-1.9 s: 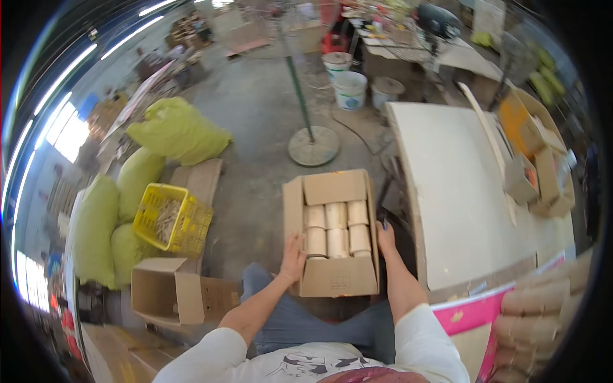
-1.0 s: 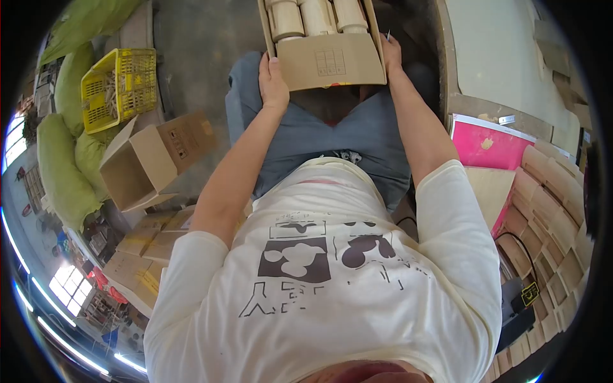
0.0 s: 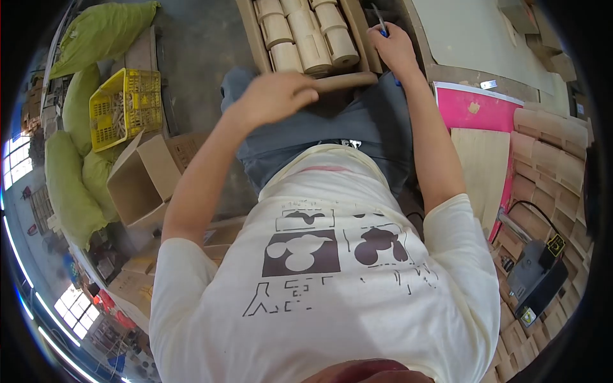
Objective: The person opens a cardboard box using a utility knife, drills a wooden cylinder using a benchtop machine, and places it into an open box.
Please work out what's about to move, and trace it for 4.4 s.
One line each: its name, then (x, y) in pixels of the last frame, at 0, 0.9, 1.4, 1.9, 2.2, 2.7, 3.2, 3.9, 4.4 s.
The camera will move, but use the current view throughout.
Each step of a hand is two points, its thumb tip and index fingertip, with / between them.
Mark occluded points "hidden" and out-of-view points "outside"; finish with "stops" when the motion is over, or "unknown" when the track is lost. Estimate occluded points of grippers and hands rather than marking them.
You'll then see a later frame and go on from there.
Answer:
cardboard box of wooden cylinders: (306, 36) (302, 42) (301, 28) (303, 26) (302, 19) (299, 12) (307, 12) (297, 6) (298, 10)
blue utility knife: (383, 29) (368, 47) (372, 45) (377, 42) (377, 41) (377, 39) (374, 38) (356, 61) (346, 97)
left hand: (313, 97)/(311, 86) (320, 113)/(318, 79) (319, 86)/(317, 81) (284, 9)/outside outside outside outside (287, 54)/(273, 35) (293, 55)/(279, 38)
right hand: (371, 32)/(376, 36) (360, 52)/(365, 51) (362, 50)/(366, 47) (362, 39)/(363, 38) (363, 36)/(363, 36) (362, 35)/(362, 34) (360, 33)/(361, 34) (358, 36)/(344, 34) (358, 79)/(344, 79)

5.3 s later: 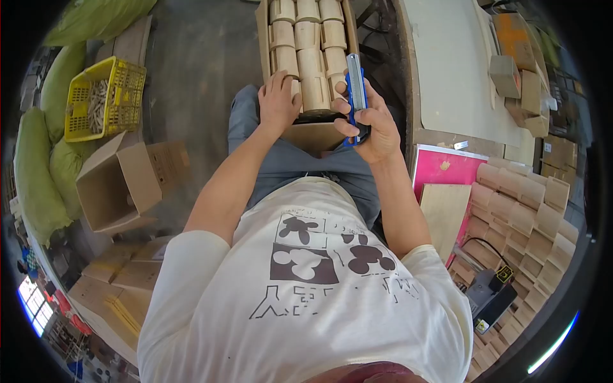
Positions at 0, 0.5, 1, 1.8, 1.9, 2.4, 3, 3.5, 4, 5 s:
cardboard box of wooden cylinders: (307, 57) (322, 53) (326, 48) (326, 54) (325, 53) (316, 47) (318, 48) (318, 47) (321, 47) (310, 46)
blue utility knife: (356, 94) (463, 60) (532, 91) hidden hidden hidden hidden hidden hidden hidden
right hand: (361, 117)/(349, 77) (466, 53)/(458, 52) (534, 86)/(533, 87) (476, 72)/(482, 68) (454, 72)/(460, 70) (446, 72)/(454, 69) stops

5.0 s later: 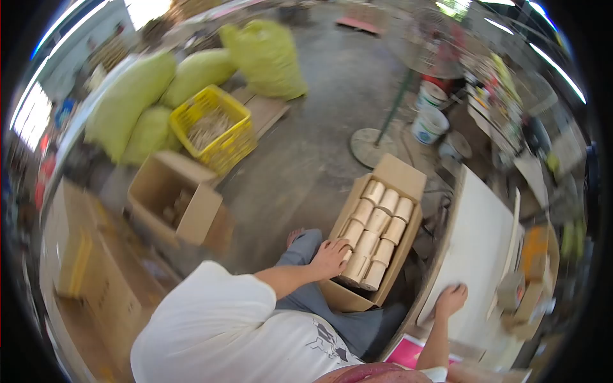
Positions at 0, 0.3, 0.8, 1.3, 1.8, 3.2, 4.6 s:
left hand: (345, 262)/(349, 248) (344, 261)/(346, 249) (345, 260)/(347, 247) (346, 263)/(350, 248) (345, 263)/(350, 248) (346, 263)/(354, 246) (340, 230)/(343, 229)
right hand: (455, 287)/(463, 285) (456, 286)/(463, 284) (456, 286)/(464, 283) (456, 288)/(463, 285) (456, 288)/(464, 285) (456, 286)/(466, 282) (267, 348)/(263, 344)

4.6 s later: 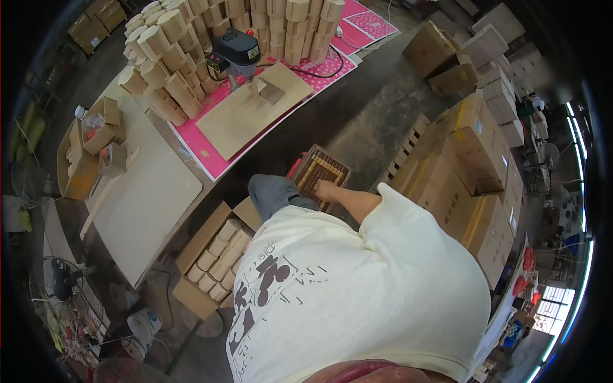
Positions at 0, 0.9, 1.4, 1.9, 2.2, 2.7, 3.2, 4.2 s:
plywood board with jig block: (253, 109) (253, 109) (253, 109) (253, 109) (253, 109) (259, 112) (251, 111) (245, 122)
left hand: (251, 276)/(247, 274) (271, 286)/(269, 288) (276, 226)/(273, 224) (277, 243)/(273, 241) (271, 243)/(265, 240) (222, 160)/(213, 161) (227, 155)/(230, 158) (236, 211)/(232, 211)
right hand: (317, 193)/(320, 195) (236, 139)/(235, 136) (224, 141)/(224, 138) (226, 136)/(222, 133) (222, 137)/(221, 134) (303, 104)/(305, 109) (302, 102)/(303, 104) (293, 159)/(293, 160)

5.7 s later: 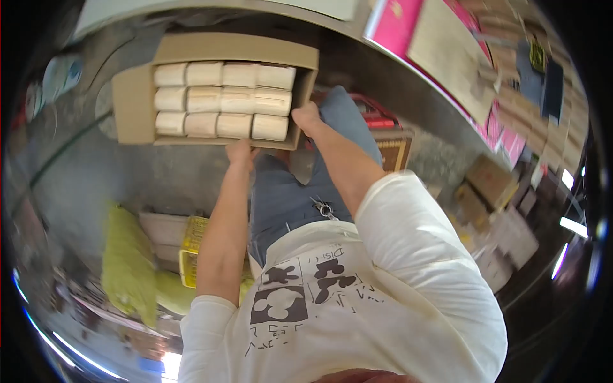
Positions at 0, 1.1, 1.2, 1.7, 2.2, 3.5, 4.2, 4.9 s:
left hand: (250, 139)/(245, 134) (248, 141)/(247, 139) (250, 139)/(247, 137) (244, 144)/(242, 145) (265, 203)/(259, 194) (259, 227)/(255, 223) (260, 224)/(255, 219) (243, 207)/(238, 198)
right hand: (296, 112)/(297, 106) (295, 115)/(299, 113) (295, 113)/(298, 112) (291, 110)/(292, 109) (333, 138)/(331, 146) (369, 161)/(366, 162) (357, 170)/(355, 173) (354, 179)/(353, 183)

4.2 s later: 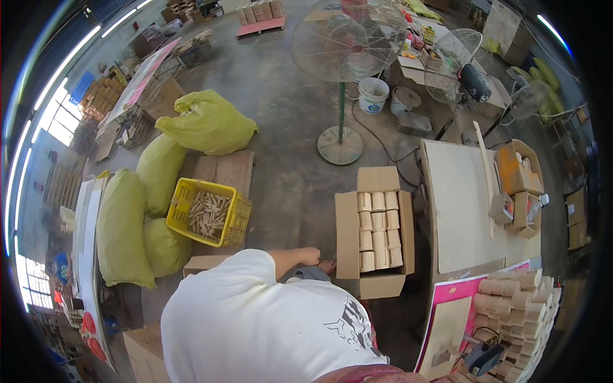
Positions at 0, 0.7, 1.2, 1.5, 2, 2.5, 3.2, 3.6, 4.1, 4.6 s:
left hand: (315, 264)/(314, 261) (327, 252)/(328, 248) (334, 204)/(337, 205) (332, 208)/(336, 201) unknown
right hand: (367, 314)/(364, 315) (362, 315)/(358, 316) (365, 312)/(362, 313) (365, 322)/(362, 321) (363, 333)/(360, 332) (359, 336)/(356, 335) (359, 337)/(356, 335) (360, 341)/(358, 340) (347, 341)/(344, 340) (328, 349)/(327, 347)

